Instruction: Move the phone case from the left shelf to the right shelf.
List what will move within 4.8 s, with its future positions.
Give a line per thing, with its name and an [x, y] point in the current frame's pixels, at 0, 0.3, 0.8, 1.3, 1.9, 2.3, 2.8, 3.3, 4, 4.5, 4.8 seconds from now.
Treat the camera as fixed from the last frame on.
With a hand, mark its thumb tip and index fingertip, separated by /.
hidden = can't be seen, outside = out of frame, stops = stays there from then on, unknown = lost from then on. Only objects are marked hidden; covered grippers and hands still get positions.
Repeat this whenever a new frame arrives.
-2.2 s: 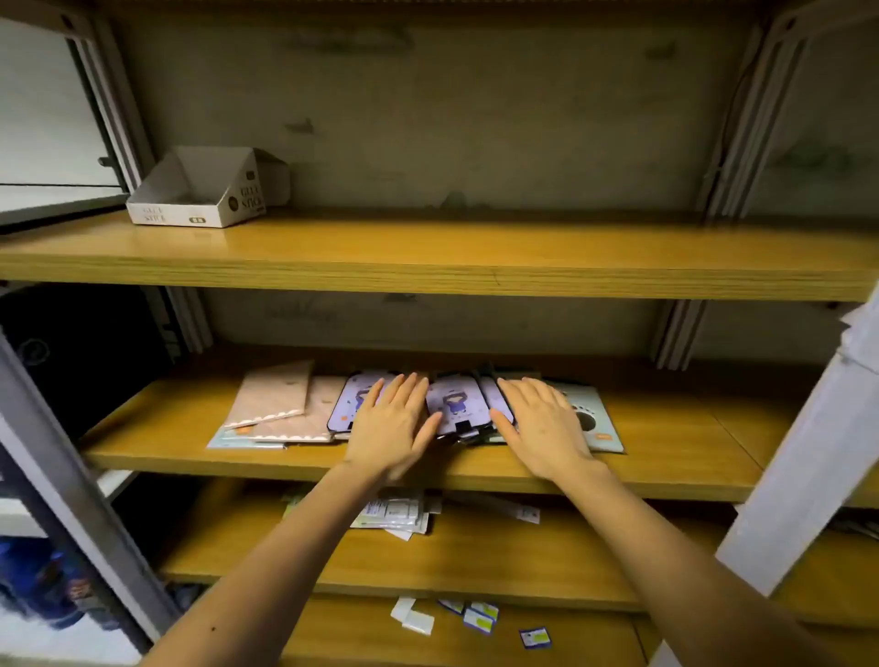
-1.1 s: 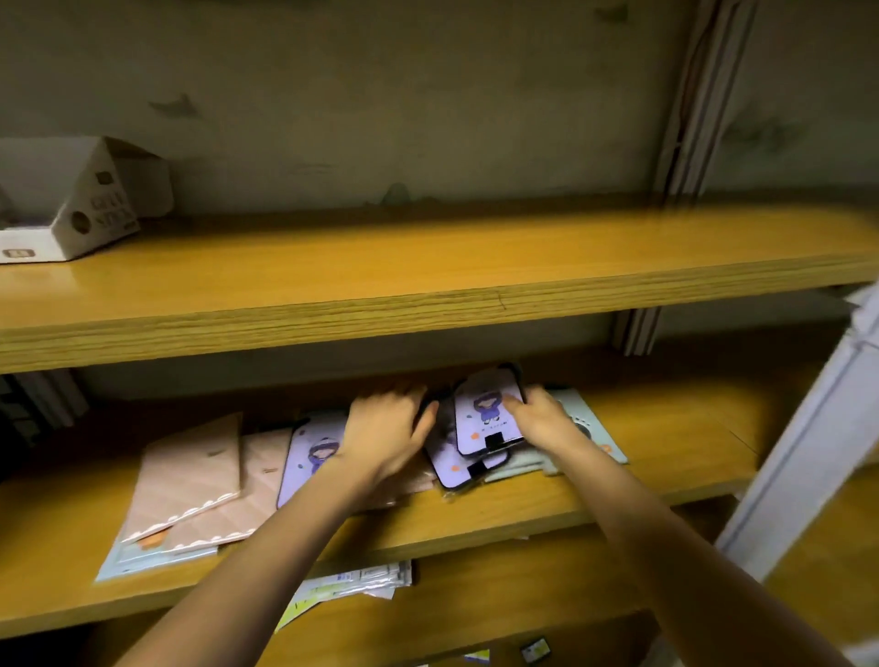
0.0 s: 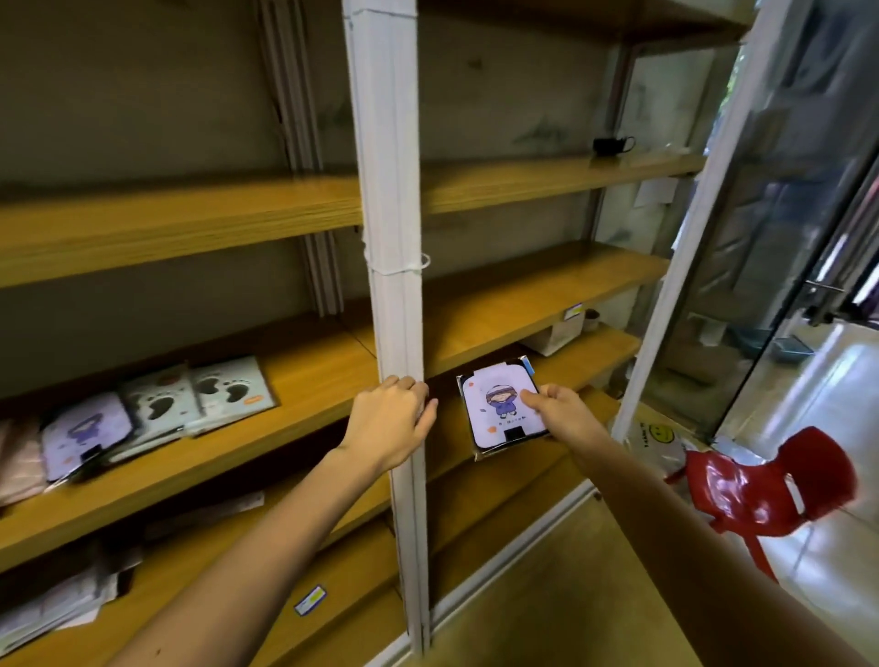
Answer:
purple cartoon phone case: [501, 403] [577, 372] [621, 304] [623, 271] [604, 262] stops
left hand: [439, 390]/[428, 388] [522, 357]/[510, 351] [579, 288]/[563, 291] [589, 262]/[575, 263] [587, 255]/[569, 257] [578, 259]/[561, 261] [555, 294]/[534, 301] [522, 372]/[497, 387] [338, 463]/[297, 483] [116, 459]/[77, 475] [65, 445]/[32, 452]
right hand: [523, 389]/[528, 400] [593, 360]/[593, 370] [635, 295]/[631, 304] [635, 264]/[630, 270] [610, 255]/[615, 261] [604, 251]/[598, 244] [570, 280]/[553, 276] [533, 354]/[505, 345] [359, 436]/[323, 423] [170, 423]/[151, 410] [138, 404]/[141, 397]

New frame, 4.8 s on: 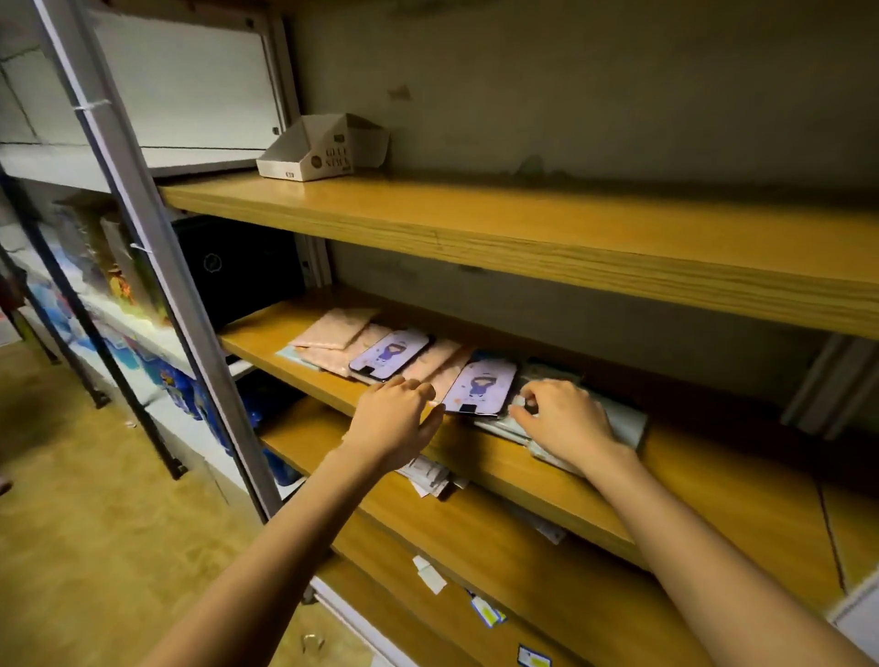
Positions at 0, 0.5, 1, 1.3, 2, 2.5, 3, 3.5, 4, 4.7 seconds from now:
purple cartoon phone case with blue tab: [481, 385] [477, 384] [507, 385] [586, 432] outside hidden hidden hidden hidden hidden
left hand: [448, 398]/[437, 385] [447, 363]/[446, 358] [456, 364]/[455, 363] [520, 400]/[522, 398] outside outside unknown
right hand: [509, 400]/[519, 391] [467, 373]/[517, 385] [511, 375]/[522, 391] [598, 423]/[607, 435] outside unknown

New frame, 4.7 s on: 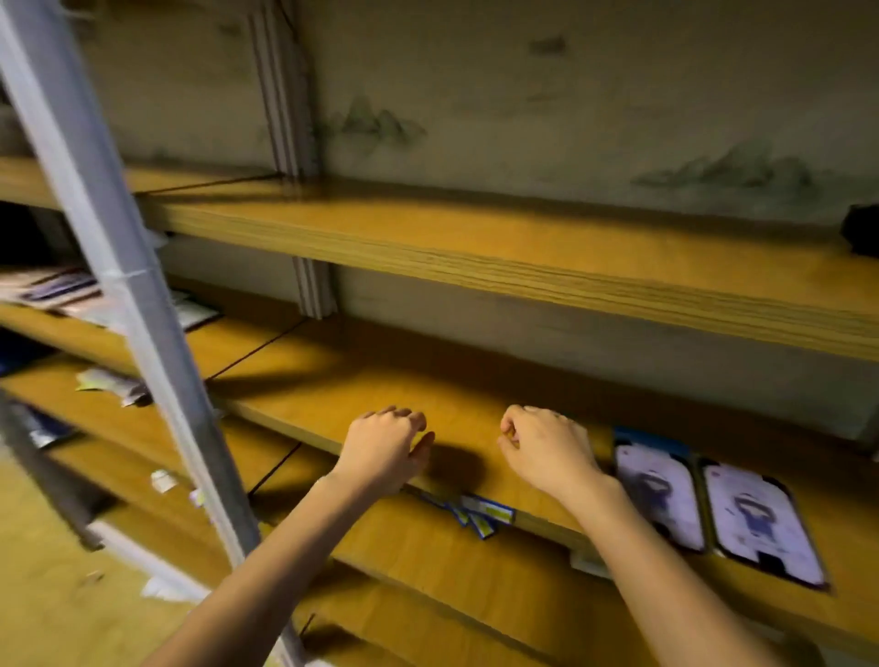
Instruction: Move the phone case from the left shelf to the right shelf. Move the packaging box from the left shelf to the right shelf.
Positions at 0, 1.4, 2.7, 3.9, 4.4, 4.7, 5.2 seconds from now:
mint footprint package with pink lettering: [142, 304] [142, 304] [126, 300] [24, 383] [55, 478] [167, 514] [384, 469]
left hand: [439, 427]/[429, 413] outside [93, 277]/[100, 281] [84, 334]/[111, 329] [104, 403]/[139, 396] [210, 432]/[243, 425] [395, 417]/[415, 409]
right hand: [498, 424]/[499, 419] [30, 335]/[54, 325] [96, 301]/[162, 304] [25, 390]/[63, 392] [55, 491]/[103, 496] [168, 527]/[222, 533] [420, 492]/[406, 493]

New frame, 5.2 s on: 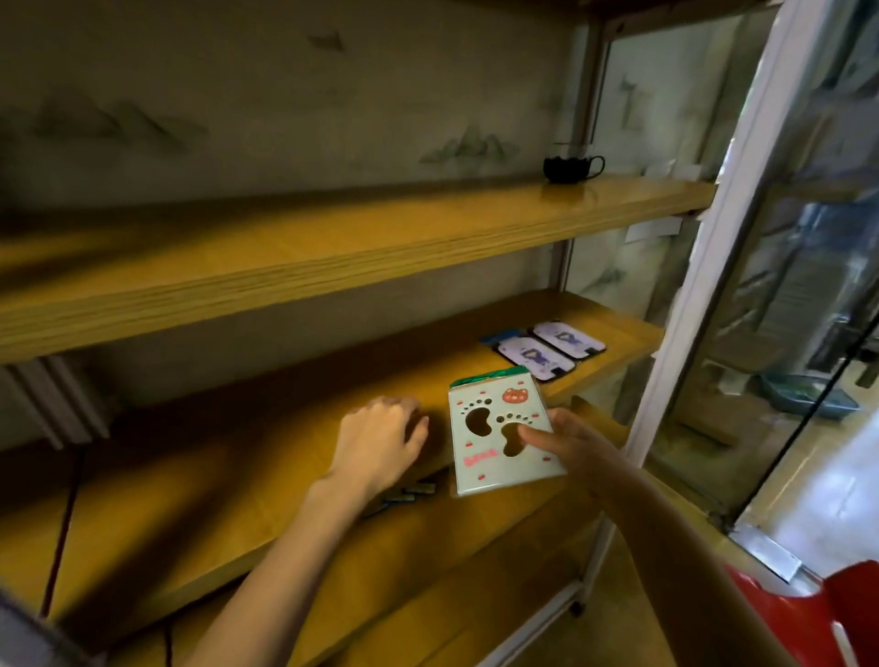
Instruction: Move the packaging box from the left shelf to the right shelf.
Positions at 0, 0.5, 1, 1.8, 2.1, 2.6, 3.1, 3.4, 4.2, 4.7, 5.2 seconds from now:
mint footprint package with pink lettering: [503, 429] [499, 375] [483, 375] stops
left hand: [433, 410]/[424, 399] [454, 374]/[437, 373] [442, 375]/[422, 374] [309, 527]/[284, 540] outside outside outside outside outside outside outside
right hand: [517, 428]/[520, 433] [513, 366]/[510, 365] [493, 366]/[512, 371] [365, 471]/[345, 458] [179, 658]/[136, 641] outside outside outside outside outside outside

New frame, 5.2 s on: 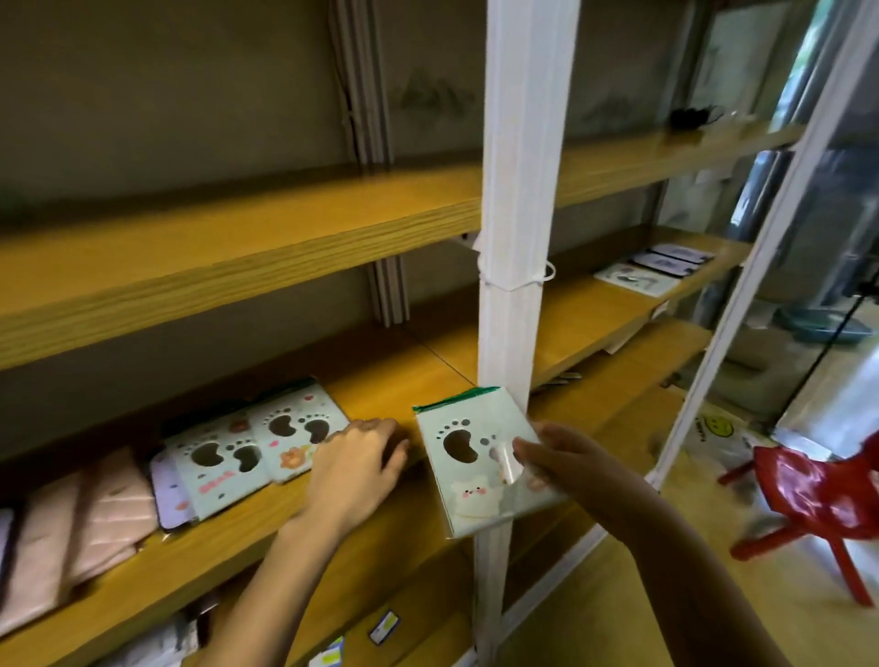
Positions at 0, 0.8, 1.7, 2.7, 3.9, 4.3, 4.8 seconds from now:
mint footprint package with white cat: [483, 458] [741, 380] [630, 286] [606, 292] stops
left hand: [411, 432]/[404, 424] [661, 367]/[639, 358] [606, 281]/[590, 279] [604, 303]/[583, 306] [403, 643]/[364, 656] [248, 588]/[224, 592] [210, 470]/[190, 466]
right hand: [507, 442]/[504, 448] [761, 368]/[757, 373] [643, 280]/[636, 275] [622, 290]/[602, 287] [429, 546]/[382, 524] [301, 505]/[276, 482] [276, 431]/[298, 391]

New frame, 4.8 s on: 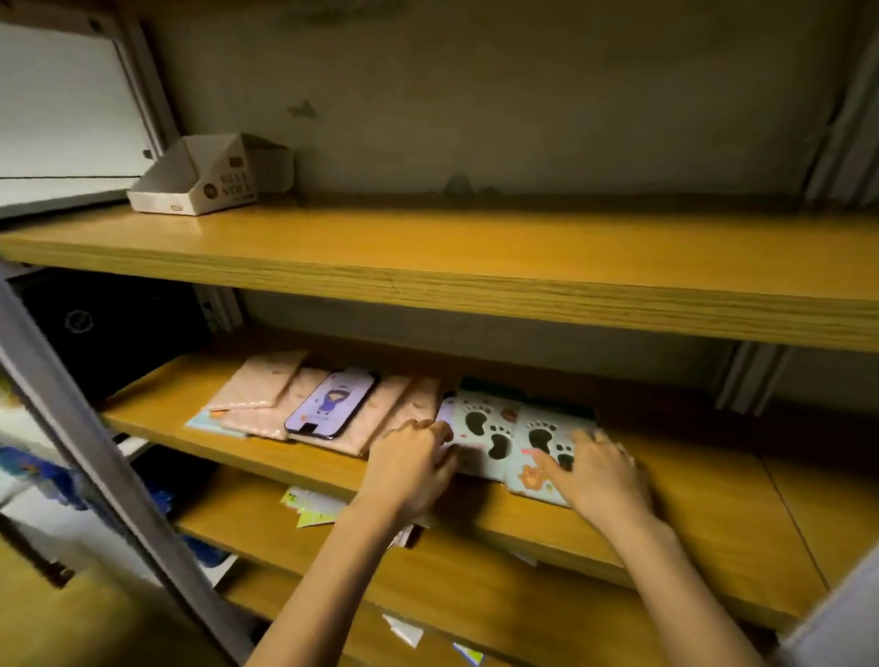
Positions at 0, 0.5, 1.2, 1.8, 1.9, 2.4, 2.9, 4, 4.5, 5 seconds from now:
mint footprint package with orange bear: [552, 450] [552, 455] [641, 548] outside outside hidden outside outside outside hidden
left hand: [464, 437]/[456, 423] [473, 412]/[473, 403] [552, 474]/[559, 464] outside outside outside outside outside outside outside
right hand: [527, 442]/[568, 418] [499, 451]/[599, 456] [658, 544]/[676, 559] outside outside unknown

